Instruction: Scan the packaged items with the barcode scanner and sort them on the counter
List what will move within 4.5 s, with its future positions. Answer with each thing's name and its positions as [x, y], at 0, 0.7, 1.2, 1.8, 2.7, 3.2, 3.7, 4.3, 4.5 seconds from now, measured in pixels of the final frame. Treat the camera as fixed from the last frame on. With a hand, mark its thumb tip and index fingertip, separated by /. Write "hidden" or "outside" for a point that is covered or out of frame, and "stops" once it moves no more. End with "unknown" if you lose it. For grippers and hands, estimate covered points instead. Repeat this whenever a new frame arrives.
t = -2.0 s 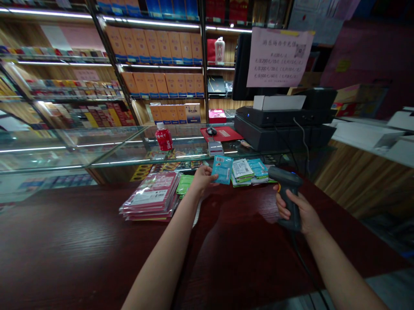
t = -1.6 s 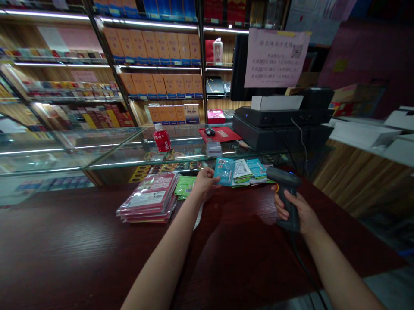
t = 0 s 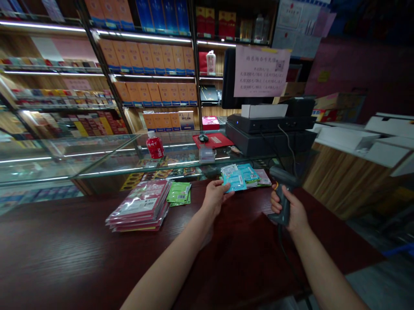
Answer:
small blue packet: [233, 178] [250, 171] stops
small green packet: [179, 192] [179, 192] [179, 192] [179, 192] [179, 192] [179, 192] [186, 189] [192, 186] [200, 175]
left hand: [232, 183]/[226, 182] [249, 174]/[249, 168] [252, 180]/[249, 179] [251, 181]/[251, 174] [238, 180]/[232, 170] [222, 185]/[217, 181] [183, 191]/[181, 191] [190, 185]/[188, 184] [198, 174]/[193, 175]

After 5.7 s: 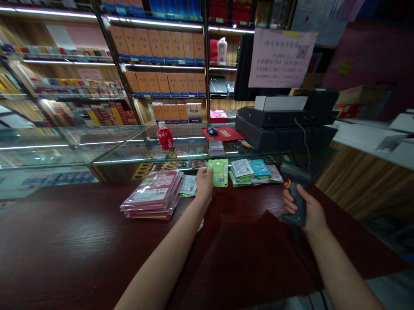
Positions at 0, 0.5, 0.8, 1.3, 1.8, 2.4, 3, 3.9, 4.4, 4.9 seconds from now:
small green packet: [218, 173] [239, 172] [248, 164] [260, 167] stops
small white packet: [188, 185] [188, 185] [188, 185] [188, 185] [188, 185] [188, 185] [188, 185] [188, 185] [197, 183] [202, 185]
left hand: [214, 167]/[212, 170] [240, 175]/[233, 173] [249, 168]/[242, 164] [255, 166]/[255, 163] [260, 170]/[256, 168] [260, 175]/[259, 167] [259, 175]/[258, 167] [194, 184]/[196, 183] [198, 186]/[193, 183] [204, 189]/[197, 179]
right hand: [296, 187]/[287, 187] [297, 184]/[290, 185] [297, 183]/[290, 184] [298, 182]/[290, 182] [298, 181]/[289, 183] [298, 181]/[290, 182] [297, 182]/[290, 183] [286, 189]/[281, 189] stops

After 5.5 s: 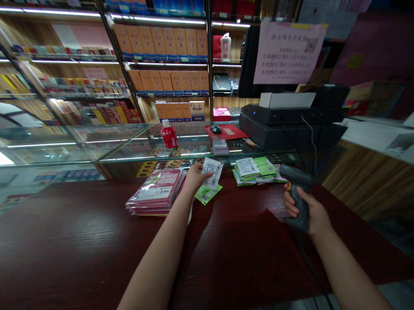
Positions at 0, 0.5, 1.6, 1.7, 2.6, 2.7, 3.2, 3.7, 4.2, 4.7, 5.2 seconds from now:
dark gray barcode scanner: [298, 191] [279, 203] [301, 189] [304, 189] [304, 187] [303, 187] [303, 187] [303, 190] [294, 192] [291, 193] [282, 200]
small white packet: [212, 173] [220, 173] [231, 172] [238, 171] [255, 161] [259, 161] [263, 162] stops
small green packet: [208, 193] [208, 193] [208, 193] [208, 193] [208, 193] [208, 193] [208, 193] [208, 193] [209, 191] [220, 179] [223, 169]
left hand: [214, 174]/[208, 172] [223, 171]/[220, 169] [231, 172]/[224, 172] [237, 174]/[230, 171] [258, 169]/[255, 163] [260, 170]/[258, 164] [263, 171]/[260, 167] [226, 174]/[227, 172] [208, 197]/[205, 184] [217, 177]/[214, 175] [221, 170]/[217, 169]
right hand: [295, 188]/[288, 188] [276, 210]/[269, 208] [298, 187]/[290, 186] [300, 185]/[292, 185] [301, 182]/[293, 183] [301, 182]/[293, 183] [301, 182]/[293, 183] [299, 184]/[291, 184] [291, 188]/[284, 188] [288, 192]/[280, 190] [278, 203]/[272, 202]

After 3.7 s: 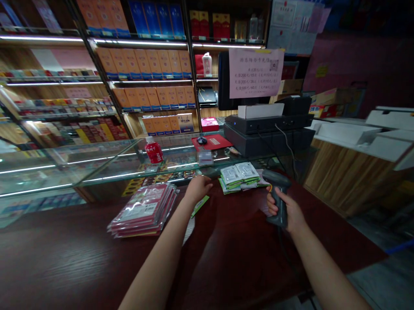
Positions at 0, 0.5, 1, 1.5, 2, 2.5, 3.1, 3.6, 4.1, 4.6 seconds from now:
dark gray barcode scanner: [278, 194] [271, 196] [268, 198] [260, 206] [262, 204] [277, 194] [276, 193] [276, 193] [274, 194] [269, 201]
small green packet: [200, 204] [196, 204] [206, 191] [207, 181] [214, 181] [221, 181] [230, 173] stops
left hand: [211, 185]/[212, 183] [196, 211]/[193, 197] [203, 189]/[200, 188] [206, 182]/[202, 181] unknown
right hand: [274, 189]/[269, 190] [267, 194]/[263, 194] [265, 198]/[259, 196] [256, 210]/[253, 209] [259, 206]/[254, 205] [274, 190]/[268, 192] [274, 189]/[268, 190] [274, 189]/[268, 191] [271, 191]/[265, 193] [267, 198]/[261, 199]

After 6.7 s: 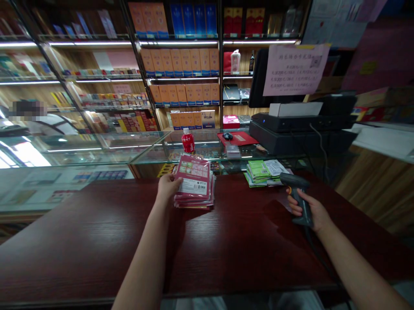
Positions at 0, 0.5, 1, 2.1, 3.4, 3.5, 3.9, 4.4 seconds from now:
dark gray barcode scanner: [298, 194] [298, 193] [301, 219] [335, 231] [340, 227] [336, 228] [319, 229] [320, 231]
pink plastic-wrapped package: [192, 177] [235, 168] [245, 174] [254, 194] [284, 206] [284, 208] [281, 212] [281, 212]
pink plastic-wrapped package: [196, 198] [196, 198] [196, 198] [196, 198] [196, 198] [196, 198] [196, 198] [197, 186]
left hand: [184, 177]/[182, 178] [225, 176]/[223, 174] [235, 184]/[233, 183] [241, 198]/[235, 196] [281, 228]/[275, 205] [271, 219]/[268, 200] [206, 186]/[198, 179] [200, 190]/[182, 184]
right hand: [295, 191]/[289, 192] [288, 191]/[285, 189] [288, 219]/[287, 216] [319, 226]/[316, 223] [326, 224]/[322, 219] [319, 223]/[317, 218] [303, 227]/[304, 223] [303, 229]/[304, 227]

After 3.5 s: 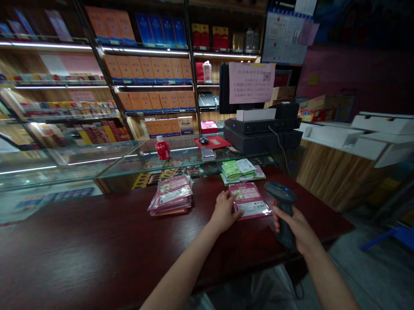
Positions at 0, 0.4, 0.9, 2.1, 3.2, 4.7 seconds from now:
dark gray barcode scanner: [284, 208] [273, 212] [274, 214] [278, 217] [278, 227] [302, 220]
pink plastic-wrapped package: [173, 190] [173, 190] [171, 193] [226, 181] [225, 181] [247, 202]
left hand: [242, 213]/[239, 197] [182, 192]/[173, 186] [176, 197]/[157, 194] [222, 194]/[215, 190] [220, 195]/[215, 191] [245, 224]/[242, 210]
right hand: [271, 207]/[273, 204] [261, 212]/[264, 210] [261, 214]/[264, 213] [266, 216]/[268, 212] [265, 226]/[268, 226] [286, 217]/[289, 217]

